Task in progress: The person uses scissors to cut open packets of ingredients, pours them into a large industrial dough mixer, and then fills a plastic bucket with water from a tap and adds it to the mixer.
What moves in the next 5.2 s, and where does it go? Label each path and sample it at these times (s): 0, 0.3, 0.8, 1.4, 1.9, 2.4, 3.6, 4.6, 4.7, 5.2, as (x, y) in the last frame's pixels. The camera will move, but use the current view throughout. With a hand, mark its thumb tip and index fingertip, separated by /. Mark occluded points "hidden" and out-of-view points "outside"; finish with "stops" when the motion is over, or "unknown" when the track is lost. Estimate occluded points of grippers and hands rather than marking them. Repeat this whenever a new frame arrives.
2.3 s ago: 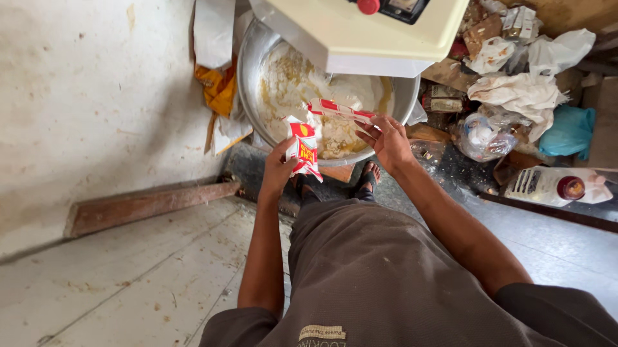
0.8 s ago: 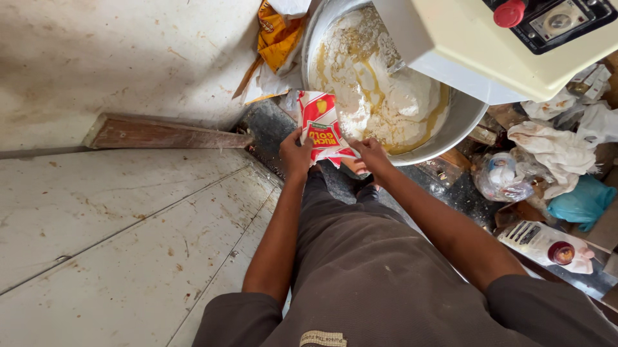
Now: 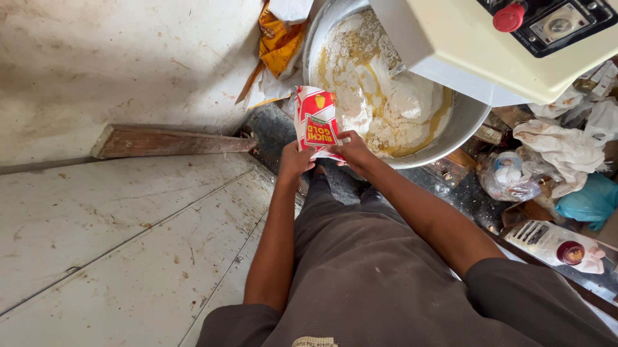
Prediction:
red and white oil packets: (318, 123) (316, 119) (316, 115) (313, 108) (313, 97) (313, 96) stops
left hand: (314, 146)/(313, 145) (310, 144)/(309, 144) (305, 139)/(303, 137) (294, 128)/(296, 130) (296, 115)/(298, 113) (295, 105)/(294, 101) (297, 102)/(297, 96) (299, 100)/(299, 96) (299, 100)/(299, 95) (295, 97)/(295, 93)
right hand: (329, 148)/(338, 137) (326, 147)/(334, 136) (330, 139)/(336, 129) (386, 143)/(385, 141) (424, 137)/(417, 135) (433, 144)/(425, 143) (432, 151)/(427, 149) (449, 142)/(444, 140) (453, 140)/(448, 138) outside

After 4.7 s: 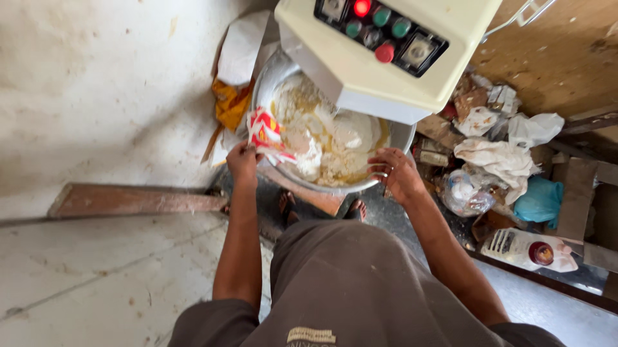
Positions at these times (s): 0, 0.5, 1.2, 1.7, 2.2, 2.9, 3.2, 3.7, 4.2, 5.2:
red and white oil packets: (267, 134) (265, 137) (264, 139) (262, 134) (262, 137) (265, 136) (268, 137) (273, 136) (279, 140) (281, 143)
wire mixer bowl guard: (526, 13) (526, 13) (526, 13) outside outside (326, 132) (327, 139) (330, 139) (332, 135) (332, 144)
left hand: (253, 145)/(253, 141) (250, 144)/(249, 140) (248, 145)/(247, 142) (246, 139)/(246, 136) (245, 143)/(244, 140) (250, 144)/(249, 144) (251, 148)/(251, 148) (255, 148)/(255, 148) (262, 154)/(262, 154) (262, 152)/(262, 153)
right hand: (382, 152)/(379, 152) (493, 52)/(483, 48) outside outside outside/(607, 7) (404, 157)/(405, 166) (397, 157)/(391, 156) (391, 155)/(399, 160) (392, 156)/(397, 157) (392, 163)/(401, 162)

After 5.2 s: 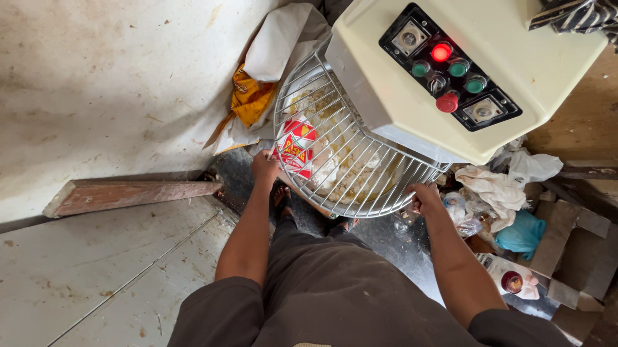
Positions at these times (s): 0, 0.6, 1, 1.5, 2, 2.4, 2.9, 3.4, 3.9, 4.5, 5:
red and white oil packets: (296, 148) (294, 141) (292, 140) (294, 139) (293, 138) (294, 138) (289, 138) (287, 139) (286, 137) (290, 139) (286, 150)
left hand: (275, 155)/(274, 155) (272, 147)/(269, 146) (270, 145)/(265, 145) (275, 147)/(272, 154) (278, 145)/(273, 155) (279, 149)/(274, 157) (278, 155)/(270, 160) (273, 153)/(270, 159) (269, 140)/(264, 151) (273, 131)/(267, 135) (273, 142)/(269, 148)
right hand: (406, 190)/(414, 189) (406, 190)/(412, 191) (407, 188)/(417, 185) (372, 182)/(412, 186) (353, 168)/(411, 174) (353, 168)/(410, 172) stops

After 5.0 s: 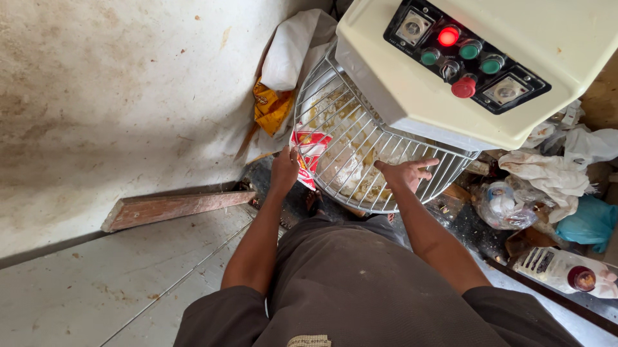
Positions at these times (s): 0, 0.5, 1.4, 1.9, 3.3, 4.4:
red and white oil packets: (308, 154) (308, 160) (313, 173) (309, 179) (302, 189) (254, 179)
left hand: (294, 148)/(292, 153) (298, 154)/(296, 155) (308, 165)/(306, 172) (305, 170)/(304, 176) (293, 180)/(289, 185) (236, 169)/(236, 177)
right hand: (377, 163)/(440, 161) (378, 163)/(439, 160) (378, 164)/(439, 161) (379, 165)/(439, 160) (378, 164)/(440, 161) (390, 173)/(434, 170)

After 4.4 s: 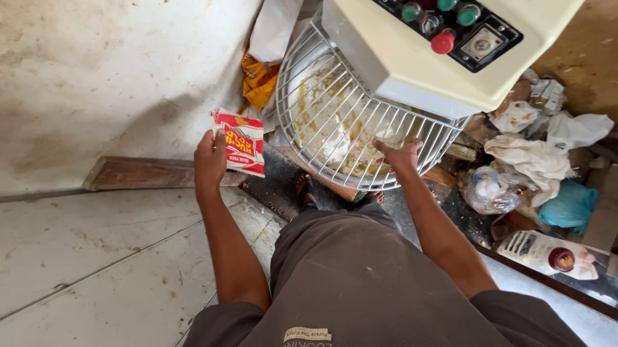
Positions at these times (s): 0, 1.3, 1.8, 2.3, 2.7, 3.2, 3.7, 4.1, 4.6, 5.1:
red and white oil packets: (239, 143) (292, 111) (302, 109) (302, 110) (292, 106) (283, 106) (258, 83) (235, 108) (259, 119) (272, 101)
wire mixer bowl guard: (357, 125) (344, 121) (348, 115) (348, 115) (347, 115) (351, 115) (356, 121) (358, 124) (353, 128) (350, 125)
left hand: (222, 131)/(222, 141) (271, 105)/(275, 109) (281, 106)/(278, 115) (282, 109)/(280, 115) (276, 102)/(277, 113) (272, 103)/(275, 114) (233, 76)/(242, 86) (215, 97)/(217, 95) (242, 111)/(245, 107) (249, 103)/(256, 97)
right hand: (375, 143)/(418, 143) (389, 144)/(416, 148) (379, 141)/(411, 146) (376, 148)/(427, 149) (377, 148)/(427, 148) (377, 148)/(427, 148) (375, 147)/(425, 147) (376, 143)/(424, 144) (386, 154)/(404, 166) (393, 171)/(411, 181)

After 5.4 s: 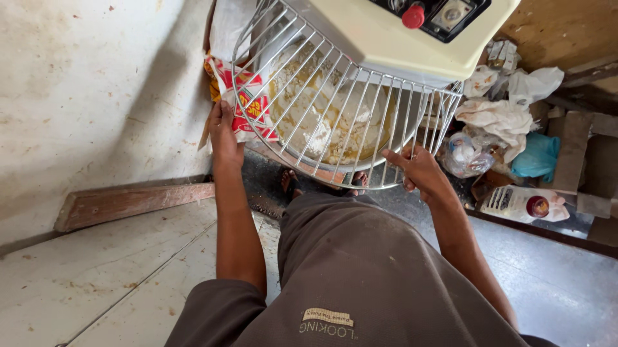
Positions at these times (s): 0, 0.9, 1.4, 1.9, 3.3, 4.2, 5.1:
red and white oil packets: (243, 99) (261, 153) (278, 160) (213, 144) (442, 150) (559, 81) (557, 85)
wire mixer bowl guard: (333, 108) (335, 109) (335, 105) (339, 116) (353, 112) stops
left hand: (223, 103)/(230, 96) (274, 140)/(245, 122) (292, 152)/(266, 133) (219, 131)/(192, 126) (474, 149)/(483, 130) (437, 130)/(427, 100) (344, 109)/(332, 94)
right hand: (385, 151)/(401, 160) (389, 153)/(403, 160) (389, 155)/(402, 159) (377, 158)/(384, 161) (417, 171)/(451, 132) (578, 77)/(569, 73) (485, 121)/(481, 123)

